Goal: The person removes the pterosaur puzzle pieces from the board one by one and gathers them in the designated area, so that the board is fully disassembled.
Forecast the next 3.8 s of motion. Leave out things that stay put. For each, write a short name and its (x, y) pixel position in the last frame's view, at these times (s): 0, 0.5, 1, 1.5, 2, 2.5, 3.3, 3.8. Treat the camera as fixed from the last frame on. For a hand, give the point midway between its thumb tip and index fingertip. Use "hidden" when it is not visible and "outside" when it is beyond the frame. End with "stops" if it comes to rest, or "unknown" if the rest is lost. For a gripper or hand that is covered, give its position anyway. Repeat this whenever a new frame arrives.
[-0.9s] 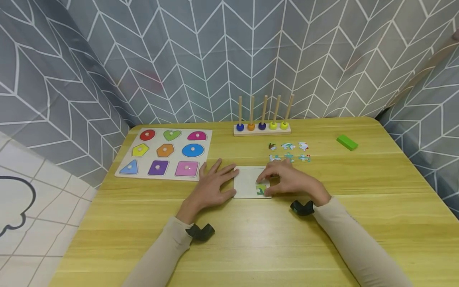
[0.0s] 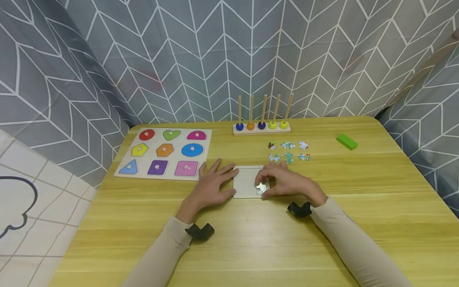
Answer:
green jigsaw puzzle piece: (261, 189) (261, 189) (261, 188) (267, 178) (278, 168) (287, 167) (304, 171) (307, 173)
right hand: (257, 194) (257, 192) (258, 191) (265, 180) (278, 168) (284, 166) (302, 171) (304, 174)

